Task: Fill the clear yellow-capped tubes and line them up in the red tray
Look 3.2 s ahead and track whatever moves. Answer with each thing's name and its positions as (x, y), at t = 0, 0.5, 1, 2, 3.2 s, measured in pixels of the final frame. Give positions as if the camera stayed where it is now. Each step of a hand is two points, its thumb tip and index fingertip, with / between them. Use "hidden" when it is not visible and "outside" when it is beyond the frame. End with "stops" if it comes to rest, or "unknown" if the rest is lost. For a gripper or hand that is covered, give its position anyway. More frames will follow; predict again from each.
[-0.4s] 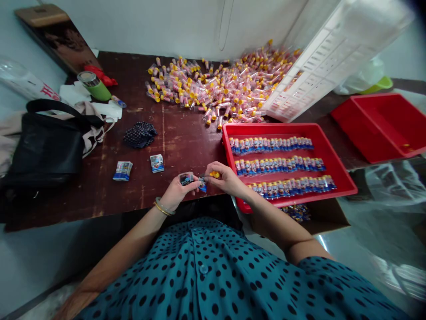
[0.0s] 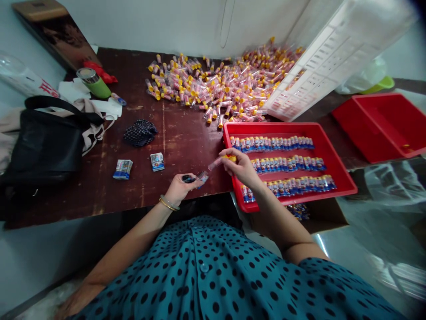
stack of blue label sleeves: (189, 180) (192, 182) (201, 183) (210, 182) (207, 185)
clear yellow-capped tube: (222, 161) (221, 166) (218, 178) (281, 140) hidden
single blue label sleeve: (203, 178) (208, 178) (212, 181) hidden hidden
left hand: (205, 182)/(199, 185) (208, 185)/(203, 189) (211, 181)/(212, 178) (221, 180)/(220, 180) (217, 182)/(216, 185)
right hand: (222, 159)/(221, 157) (220, 164)/(216, 159) (212, 181)/(210, 175) (278, 134)/(280, 134) (213, 178)/(214, 180)

